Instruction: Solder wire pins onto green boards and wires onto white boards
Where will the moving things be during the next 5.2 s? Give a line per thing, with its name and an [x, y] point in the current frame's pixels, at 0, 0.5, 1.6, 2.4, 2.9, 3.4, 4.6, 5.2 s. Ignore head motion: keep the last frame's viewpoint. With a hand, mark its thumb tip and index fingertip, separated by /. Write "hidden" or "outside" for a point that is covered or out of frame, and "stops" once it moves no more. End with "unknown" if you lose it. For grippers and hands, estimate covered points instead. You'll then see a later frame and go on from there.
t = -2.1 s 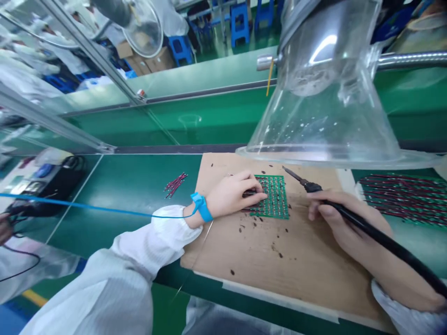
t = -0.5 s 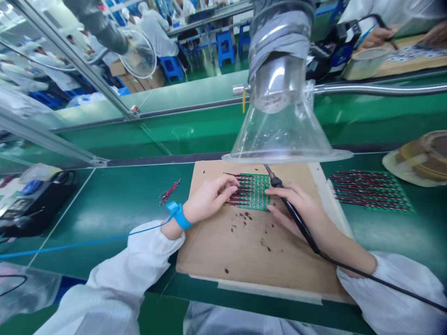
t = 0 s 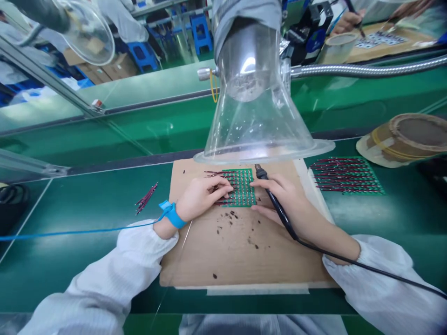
black soldering iron: [275, 202] [296, 198] [299, 202] [295, 204] [295, 203] [295, 203] [295, 191] [298, 191]
left hand: [231, 188]/[230, 191] [230, 188]/[230, 192] [232, 194]/[229, 196] [231, 192]/[229, 196] [231, 194]/[228, 197] [231, 193]/[227, 197] [148, 192]/[149, 194] [152, 191]/[154, 194]
right hand: [254, 204]/[251, 186] [273, 190]/[265, 184] [274, 200]/[279, 196] [271, 204]/[275, 198] [271, 201]/[274, 197] [271, 202]/[274, 197] [278, 190]/[283, 184] [279, 189]/[284, 182]

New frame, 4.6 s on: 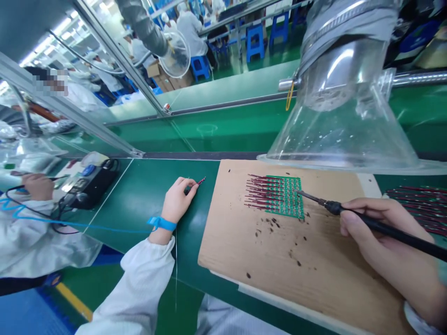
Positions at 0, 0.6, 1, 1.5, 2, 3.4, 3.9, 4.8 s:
black soldering iron: [363, 220] [367, 220] [381, 223] [384, 223] [376, 229] [363, 239] [365, 237] [376, 235]
left hand: [196, 184]/[196, 186] [202, 184]/[202, 187] [267, 197]/[267, 200] [264, 201]/[268, 202] [274, 207]/[268, 209] stops
right hand: [337, 213]/[345, 207] [339, 211]/[345, 206] [347, 207]/[352, 207] [347, 209]/[351, 207] [342, 218]/[346, 216] [327, 230]/[331, 226] [331, 228]/[335, 225] [339, 221]/[344, 223]

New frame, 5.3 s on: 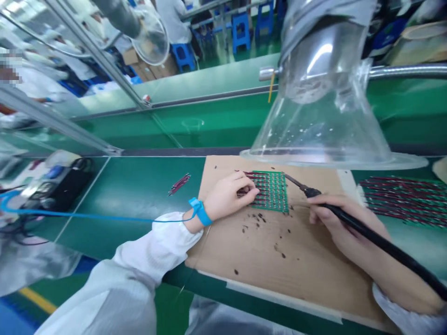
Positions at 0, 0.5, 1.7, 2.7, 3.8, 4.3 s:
black soldering iron: [341, 214] [296, 214] [353, 212] [346, 228] stops
left hand: [252, 190]/[249, 193] [181, 182]/[180, 182] [260, 201]/[254, 202] [259, 205]/[252, 208] stops
right hand: [312, 207]/[306, 202] [278, 212]/[273, 199] [321, 203]/[330, 187] [316, 219]/[313, 217] stops

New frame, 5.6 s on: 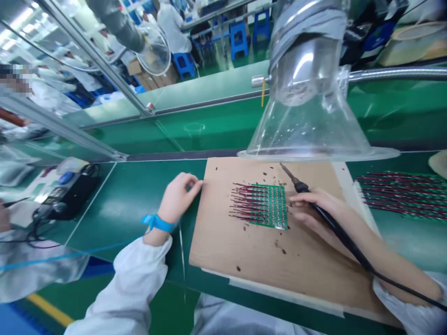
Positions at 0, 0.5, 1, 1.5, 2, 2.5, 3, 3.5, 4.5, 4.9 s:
black soldering iron: [323, 212] [297, 219] [298, 221] [315, 208] [335, 196] [340, 208] [336, 211] [333, 216] [333, 212] [345, 207]
green circuit board with red wires: [266, 205] [260, 212] [255, 215] [260, 210] stops
red wire pin: hidden [184, 184] [216, 179] [248, 179] [255, 190] hidden hidden hidden hidden hidden
left hand: [203, 185]/[200, 189] [183, 184]/[182, 188] [212, 182]/[211, 185] [245, 181]/[243, 183] [257, 194]/[253, 198] stops
right hand: [295, 212]/[289, 201] [278, 232]/[272, 210] [275, 235]/[271, 205] [292, 204]/[285, 196] [306, 191]/[304, 191] [315, 198]/[309, 205] [308, 204]/[303, 204] [304, 210]/[301, 203] [306, 205]/[300, 201] [318, 196]/[311, 198]

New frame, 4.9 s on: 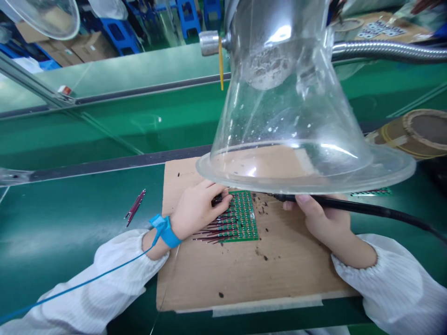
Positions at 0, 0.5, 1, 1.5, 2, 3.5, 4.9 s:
black soldering iron: [318, 200] [315, 196] [301, 194] [299, 194] [309, 197] [310, 215] [310, 216]
left hand: [228, 196]/[226, 199] [228, 196]/[223, 201] [142, 194]/[136, 193] [133, 196]/[134, 199] [212, 201]/[210, 202] [229, 202]/[224, 206] [229, 202]/[223, 207]
right hand: [292, 192]/[285, 193] [289, 189]/[282, 186] [285, 191]/[281, 183] [286, 191]/[281, 184] [289, 191]/[282, 183] [286, 209]/[280, 210] [287, 208]/[280, 208]

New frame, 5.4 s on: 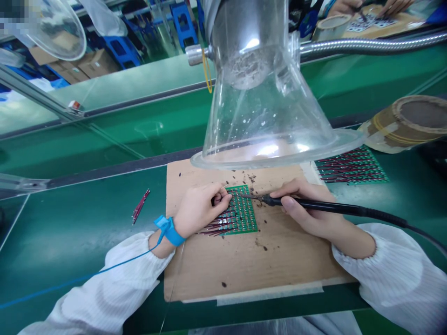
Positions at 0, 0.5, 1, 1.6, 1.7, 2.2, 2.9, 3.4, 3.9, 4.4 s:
black soldering iron: [302, 203] [302, 203] [314, 197] [290, 200] [289, 201] [278, 197] [299, 197] [301, 194] [310, 189] [309, 198]
left hand: [229, 196]/[224, 202] [229, 196]/[223, 202] [229, 197]/[223, 201] [153, 186]/[150, 185] [145, 193]/[141, 192] [136, 195]/[138, 198] [227, 193]/[230, 190] [229, 200]/[227, 203] [230, 202]/[226, 207] [229, 204]/[223, 209]
right hand: [279, 198]/[274, 198] [280, 197]/[274, 199] [290, 189]/[282, 189] [271, 201]/[261, 197] [269, 203]/[259, 197] [255, 208]/[251, 189] [274, 191]/[265, 188] [278, 193]/[274, 178] [302, 184]/[289, 186] [289, 194]/[282, 194]

